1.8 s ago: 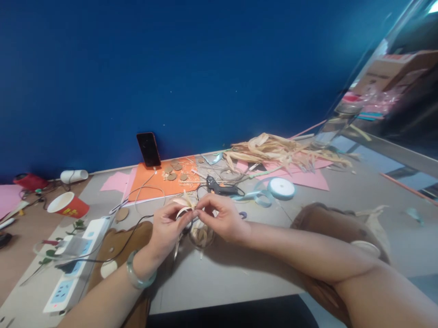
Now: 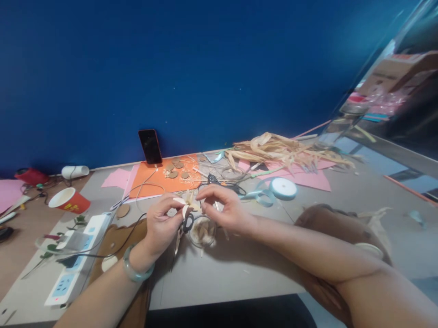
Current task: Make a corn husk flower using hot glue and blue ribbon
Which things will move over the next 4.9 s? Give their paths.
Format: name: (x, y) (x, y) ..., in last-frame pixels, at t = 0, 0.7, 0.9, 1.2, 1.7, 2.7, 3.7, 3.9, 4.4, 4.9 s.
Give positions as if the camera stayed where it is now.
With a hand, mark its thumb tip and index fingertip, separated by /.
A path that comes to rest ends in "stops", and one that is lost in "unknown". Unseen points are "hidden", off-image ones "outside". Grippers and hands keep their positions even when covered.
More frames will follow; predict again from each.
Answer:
corn husk flower: (188, 204) (194, 207) (192, 203) (191, 199) (200, 213) (198, 208) (195, 208) (196, 212) (192, 206) (190, 206)
left hand: (188, 208)/(186, 212) (191, 209)/(190, 212) (190, 206)/(188, 210) (190, 202)/(187, 207) (201, 214)/(204, 215) (197, 210)/(199, 211) (194, 210)/(192, 213) (196, 213)/(195, 214) (192, 208)/(189, 210) (190, 208)/(187, 209)
right hand: (203, 204)/(198, 201) (201, 199)/(207, 204) (201, 198)/(208, 203) (200, 201)/(207, 205) (199, 205)/(203, 204) (200, 199)/(200, 198) (200, 223)/(198, 207) (202, 218)/(195, 217) (198, 222)/(195, 209) (206, 215)/(196, 218)

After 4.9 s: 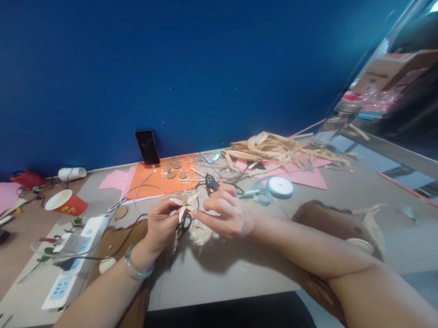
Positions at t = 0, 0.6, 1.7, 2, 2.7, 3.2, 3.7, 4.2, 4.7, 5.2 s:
corn husk flower: (188, 206) (196, 213) (192, 216) (193, 214) (193, 212) (192, 213) (185, 197) (183, 194) (180, 190) (177, 190)
left hand: (187, 208)/(184, 209) (192, 216)/(194, 213) (192, 216)/(195, 216) (191, 214)/(194, 213) (191, 214)/(194, 212) (192, 214)/(193, 213) (187, 201)/(183, 206) (189, 204)/(189, 206) (187, 201)/(185, 200) (180, 197)/(179, 198)
right hand: (203, 214)/(192, 218) (196, 203)/(201, 206) (196, 215)/(195, 217) (197, 214)/(195, 213) (197, 212)/(193, 213) (198, 212)/(196, 212) (211, 179)/(197, 174) (233, 149)/(200, 159) (222, 155)/(212, 156) (200, 190)/(198, 175)

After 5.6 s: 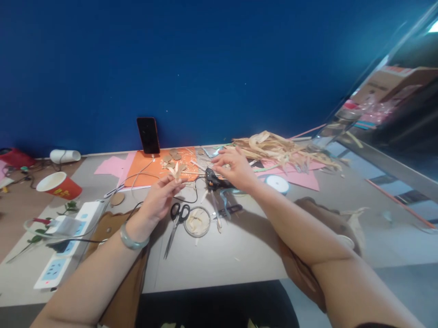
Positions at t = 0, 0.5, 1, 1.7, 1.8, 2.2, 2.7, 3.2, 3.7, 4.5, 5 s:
corn husk flower: (175, 173) (177, 174) (178, 177) (176, 173) (176, 172) (179, 173) (180, 174) (190, 177) (193, 182) stops
light blue ribbon strip: (224, 198) (224, 198) (224, 198) (227, 206) (227, 204) (222, 176) (209, 187) (198, 184) (221, 211) stops
left hand: (182, 180)/(176, 184) (183, 181)/(176, 184) (184, 184)/(179, 186) (182, 181)/(176, 183) (182, 180)/(177, 184) (184, 181)/(179, 182) (185, 183)/(181, 182) (191, 188)/(184, 181) (193, 190)/(187, 179) (193, 188)/(191, 186) (194, 189)/(190, 187)
right hand: (213, 167)/(216, 172) (221, 160)/(218, 144) (218, 168)/(214, 161) (233, 201)/(226, 206) (231, 200)/(228, 205) (215, 172)/(215, 178) (201, 179)/(208, 184) (197, 184)/(201, 188) (196, 185)/(197, 189) (194, 186)/(193, 187) (192, 186)/(196, 190)

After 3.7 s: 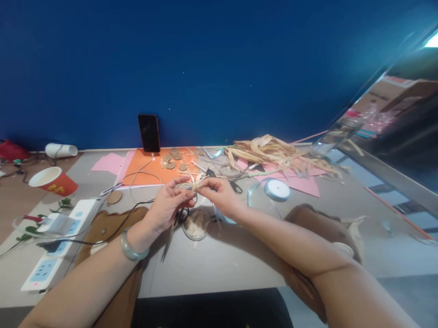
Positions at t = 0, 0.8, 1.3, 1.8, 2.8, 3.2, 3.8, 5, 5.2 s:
corn husk flower: (194, 184) (193, 183) (195, 183) (194, 183) (183, 173) (183, 173) (186, 176) (179, 169) (179, 169)
light blue ribbon strip: (223, 215) (224, 219) (223, 218) (222, 218) (208, 185) (200, 186) (205, 199) (192, 190) (190, 191)
black hot glue gun: (211, 174) (211, 174) (211, 174) (211, 174) (213, 178) (214, 180) (225, 148) (198, 180) (199, 178)
left hand: (195, 192)/(188, 180) (194, 190)/(192, 188) (195, 191)/(191, 188) (196, 193)/(192, 189) (185, 184)/(180, 183) (186, 184)/(183, 184) (185, 191)/(181, 189) (178, 177)/(180, 175) (179, 178)/(180, 176)
right hand: (197, 187)/(198, 191) (195, 188)/(194, 189) (194, 187)/(197, 192) (195, 187)/(199, 192) (221, 181)/(222, 180) (224, 188)/(221, 182) (227, 158)/(231, 150) (202, 192)/(201, 190) (202, 191)/(203, 192)

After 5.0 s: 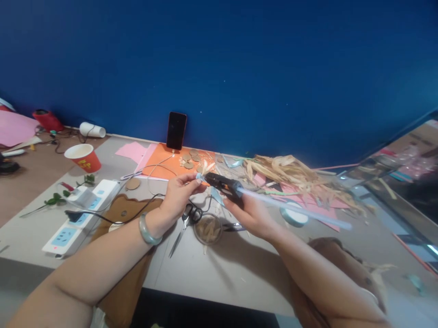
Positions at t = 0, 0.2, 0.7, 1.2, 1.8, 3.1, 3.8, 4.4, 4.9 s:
black hot glue gun: (224, 186) (225, 184) (225, 184) (225, 184) (225, 186) (231, 183) (227, 186) (259, 169) (241, 167)
left hand: (203, 179)/(203, 177) (205, 179)/(204, 177) (205, 179)/(204, 178) (206, 178)/(205, 178) (206, 179)/(204, 178) (204, 178)/(203, 178) (205, 179)/(204, 179) (202, 178)/(200, 176) (209, 185)/(206, 180)
right hand: (225, 199)/(222, 196) (225, 197)/(223, 198) (223, 194)/(223, 200) (223, 194)/(228, 203) (224, 197)/(223, 201) (229, 195)/(226, 195) (226, 197)/(222, 192) (248, 182)/(243, 179) (243, 177)/(245, 166)

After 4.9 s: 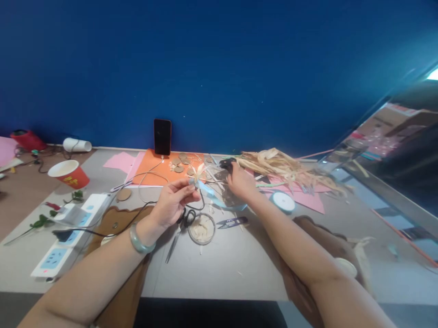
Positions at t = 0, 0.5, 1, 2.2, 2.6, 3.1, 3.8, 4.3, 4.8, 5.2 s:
corn husk flower: (197, 175) (206, 183) (208, 186) (208, 185) (208, 186) (210, 188) (212, 187) (210, 188) stops
left hand: (195, 186)/(193, 182) (204, 192)/(204, 191) (208, 194)/(207, 190) (204, 197)/(204, 192) (199, 200)/(209, 193) (197, 207)/(212, 191) (199, 208)/(212, 192) (195, 185)/(200, 193) (196, 185)/(195, 188) (208, 196)/(202, 199)
right hand: (231, 174)/(232, 163) (213, 185)/(207, 184) (208, 191)/(206, 192) (208, 191)/(211, 193) (207, 192)/(209, 194) (207, 193)/(208, 194) (209, 191)/(212, 194) (207, 196)/(210, 198) (208, 195)/(211, 196) (207, 198)/(208, 199)

